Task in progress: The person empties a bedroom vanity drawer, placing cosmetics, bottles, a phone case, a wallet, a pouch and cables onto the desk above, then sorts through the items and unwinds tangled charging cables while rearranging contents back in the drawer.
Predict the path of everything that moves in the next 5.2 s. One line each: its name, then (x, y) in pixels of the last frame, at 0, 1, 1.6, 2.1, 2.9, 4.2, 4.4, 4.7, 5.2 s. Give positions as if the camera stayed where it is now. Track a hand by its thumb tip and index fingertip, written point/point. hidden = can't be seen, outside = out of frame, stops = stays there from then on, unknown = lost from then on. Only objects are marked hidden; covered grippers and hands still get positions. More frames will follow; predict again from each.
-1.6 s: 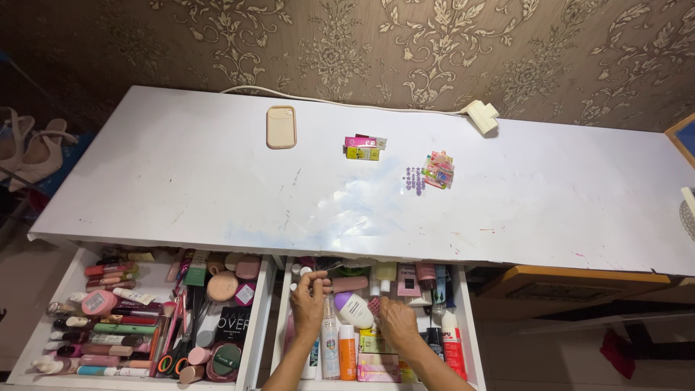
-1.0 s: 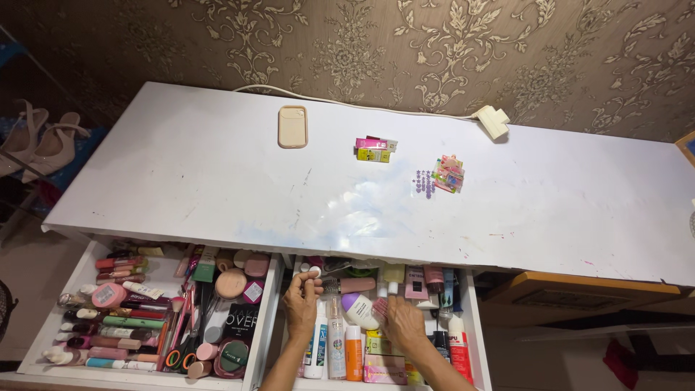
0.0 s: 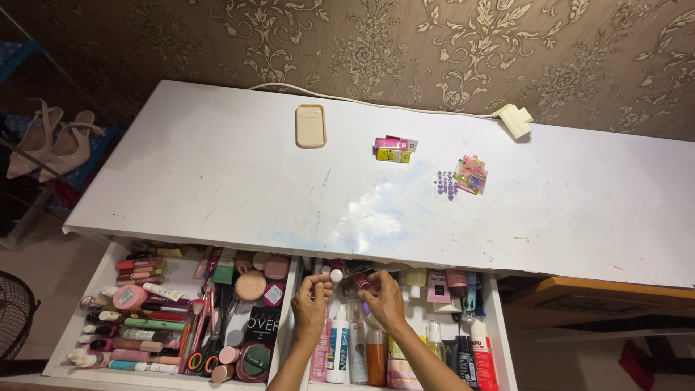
small yellow cosmetic box: (393, 155) (393, 155) (393, 155) (393, 155) (393, 155) (392, 233) (392, 250) (399, 281) (408, 337)
left hand: (322, 280)/(328, 276) (315, 279)/(322, 274) (341, 252)/(348, 248) (373, 207)/(374, 201) (388, 145)/(380, 130) (375, 228)/(376, 214) (376, 244)/(377, 231) (388, 271)/(388, 261) (404, 320)/(401, 319)
right hand: (359, 291)/(370, 278) (364, 278)/(365, 278) (396, 271)/(395, 269) (424, 226)/(422, 222) (410, 150)/(421, 135) (414, 234)/(417, 221) (416, 249)/(418, 241) (422, 281)/(426, 277) (433, 336)/(435, 330)

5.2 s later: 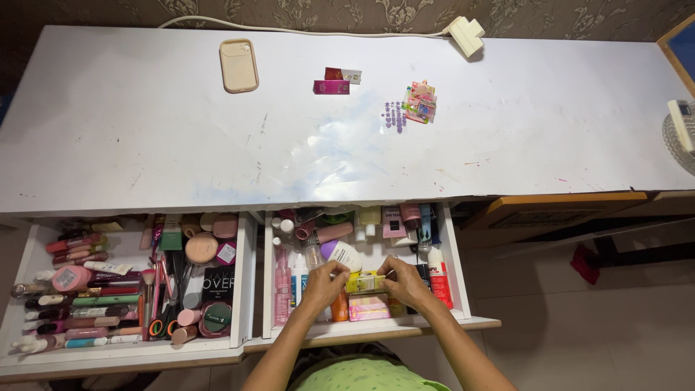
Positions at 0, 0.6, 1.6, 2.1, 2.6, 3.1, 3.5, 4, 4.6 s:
small yellow cosmetic box: (366, 282) (367, 299) hidden hidden hidden hidden hidden hidden (372, 294)
small magenta cosmetic box: (331, 87) (331, 87) (331, 87) (331, 87) (331, 91) (331, 89) (326, 91) (341, 151) (372, 232)
left hand: (350, 271)/(348, 270) (348, 294)/(352, 291) (315, 186)/(320, 181) (305, 109)/(301, 95) (310, 88)/(301, 70) (311, 87)/(302, 65) (307, 99)/(298, 73) (319, 157)/(318, 139) (352, 236)/(355, 225)
right hand: (381, 282)/(382, 275) (388, 303)/(387, 294) (352, 193)/(353, 185) (338, 120)/(345, 102) (333, 88)/(343, 69) (335, 88)/(344, 69) (335, 95)/(340, 73) (356, 151)/(359, 138) (388, 236)/(392, 227)

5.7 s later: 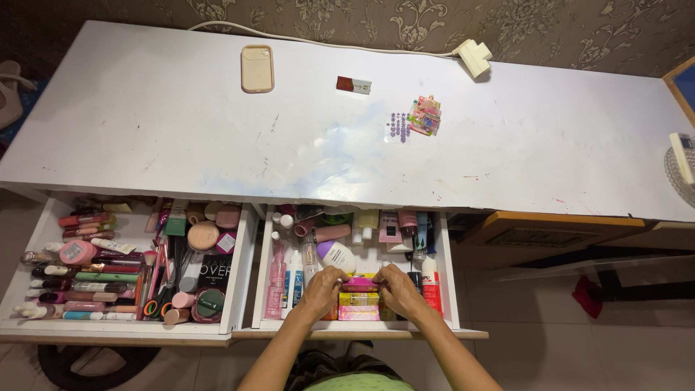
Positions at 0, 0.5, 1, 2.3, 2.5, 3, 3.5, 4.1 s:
red and white cosmetic box: (353, 86) (353, 86) (353, 86) (351, 82) (348, 82) (345, 110) (356, 176) (362, 271)
left hand: (339, 283)/(346, 278) (332, 258)/(344, 253) (325, 178)/(334, 169) (334, 85)/(331, 64) (332, 85)/(328, 61) (329, 109)/(323, 96) (337, 170)/(335, 164) (347, 268)/(342, 263)
right hand: (386, 286)/(379, 281) (383, 269)/(373, 262) (364, 186)/(360, 179) (357, 92)/(367, 68) (358, 92)/(367, 65) (358, 112)/(364, 94) (377, 173)/(380, 169) (382, 268)/(385, 267)

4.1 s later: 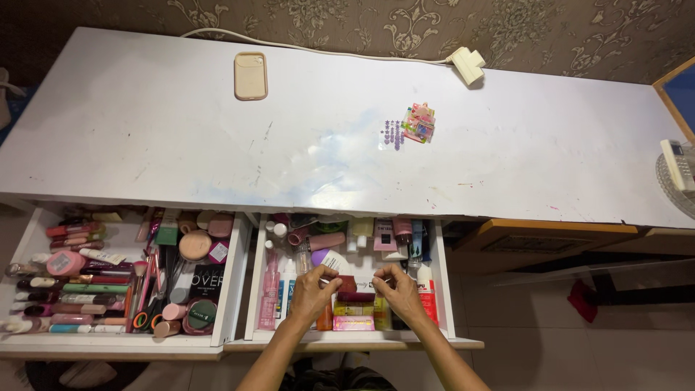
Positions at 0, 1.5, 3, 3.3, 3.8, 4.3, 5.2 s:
red and white cosmetic box: (355, 283) (358, 298) stops
beige phone case: (251, 76) (251, 76) (251, 76) (257, 83) (271, 136) (313, 185) (382, 245)
left hand: (339, 280)/(334, 275) (332, 282)/(331, 278) (236, 123)/(230, 110) (234, 128)/(229, 117) (245, 139)/(241, 130) (282, 170)/(275, 159) (357, 258)/(349, 242)
right hand: (375, 280)/(378, 279) (369, 287)/(374, 281) (264, 115)/(258, 88) (266, 113)/(254, 89) (294, 147)/(287, 142) (347, 193)/(340, 190) (416, 254)/(419, 240)

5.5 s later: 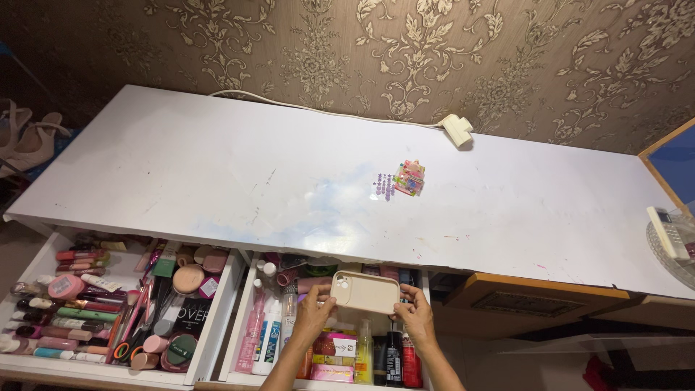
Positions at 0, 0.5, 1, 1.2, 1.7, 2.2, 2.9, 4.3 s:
beige phone case: (365, 292) (337, 312) (340, 311) (345, 312) (348, 299) (350, 298) (347, 293) (347, 293)
left hand: (335, 297)/(332, 285) (307, 303)/(301, 298) (313, 293)/(311, 294) (315, 286)/(317, 284) (316, 295)/(321, 279) (317, 298)/(320, 285) (308, 314)/(314, 305) (337, 336)/(347, 328)
right hand: (396, 303)/(401, 286) (369, 322)/(371, 308) (370, 326)/(368, 310) (372, 313)/(369, 311) (377, 305)/(379, 306) (381, 307)/(389, 304) (370, 323)/(374, 327) (407, 372)/(408, 367)

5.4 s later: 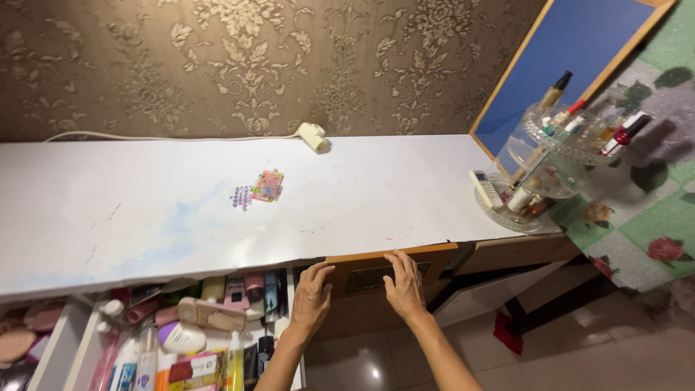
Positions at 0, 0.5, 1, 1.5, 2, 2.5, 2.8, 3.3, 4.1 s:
brown wooden drawer: (387, 270) (383, 268) (388, 265) (395, 262) (397, 274) (400, 282) (403, 289) (407, 317) (408, 327)
left hand: (328, 286)/(331, 268) (335, 273)/(341, 250) (346, 262)/(350, 250) (363, 260)/(359, 251) (365, 272)/(360, 262) (369, 291)/(365, 280) (368, 301)/(365, 290) (369, 329)/(366, 316) (370, 341)/(367, 327)
right hand: (387, 277)/(389, 256) (396, 273)/(395, 245) (412, 256)/(405, 242) (420, 253)/(415, 245) (422, 265)/(414, 255) (430, 274)/(420, 267) (433, 285)/(420, 276) (435, 319)/(425, 306) (437, 333)/(426, 318)

